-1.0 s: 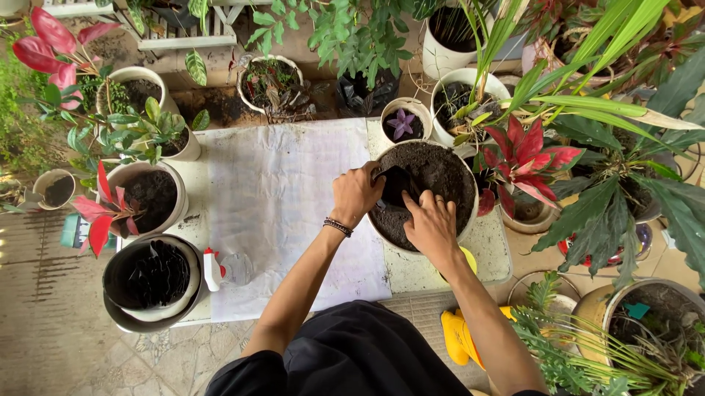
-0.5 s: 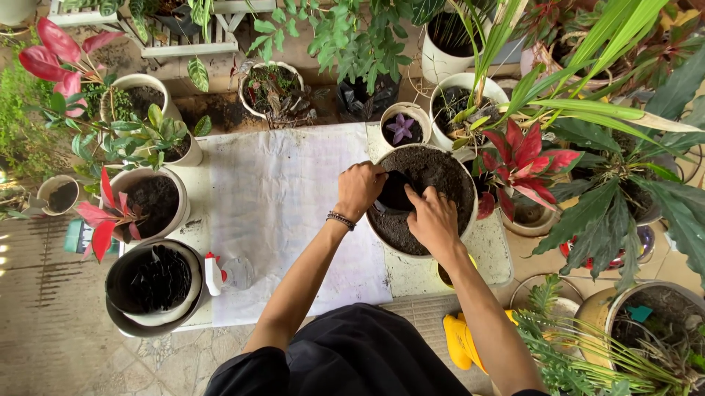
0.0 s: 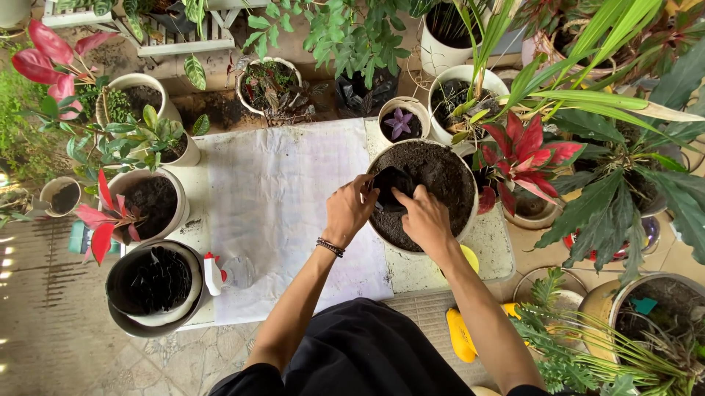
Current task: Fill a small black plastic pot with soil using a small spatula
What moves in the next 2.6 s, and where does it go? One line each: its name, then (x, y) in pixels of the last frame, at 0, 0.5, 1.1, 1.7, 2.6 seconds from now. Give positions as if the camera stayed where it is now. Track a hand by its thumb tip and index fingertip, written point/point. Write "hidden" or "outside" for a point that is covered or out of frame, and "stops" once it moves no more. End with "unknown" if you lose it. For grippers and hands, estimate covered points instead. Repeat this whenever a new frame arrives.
left hand: (373, 189)/(372, 177) (374, 205)/(380, 199) stops
right hand: (410, 217)/(395, 194) (410, 204)/(392, 195) (408, 207)/(396, 197) (416, 212)/(401, 203) (411, 200)/(388, 186)

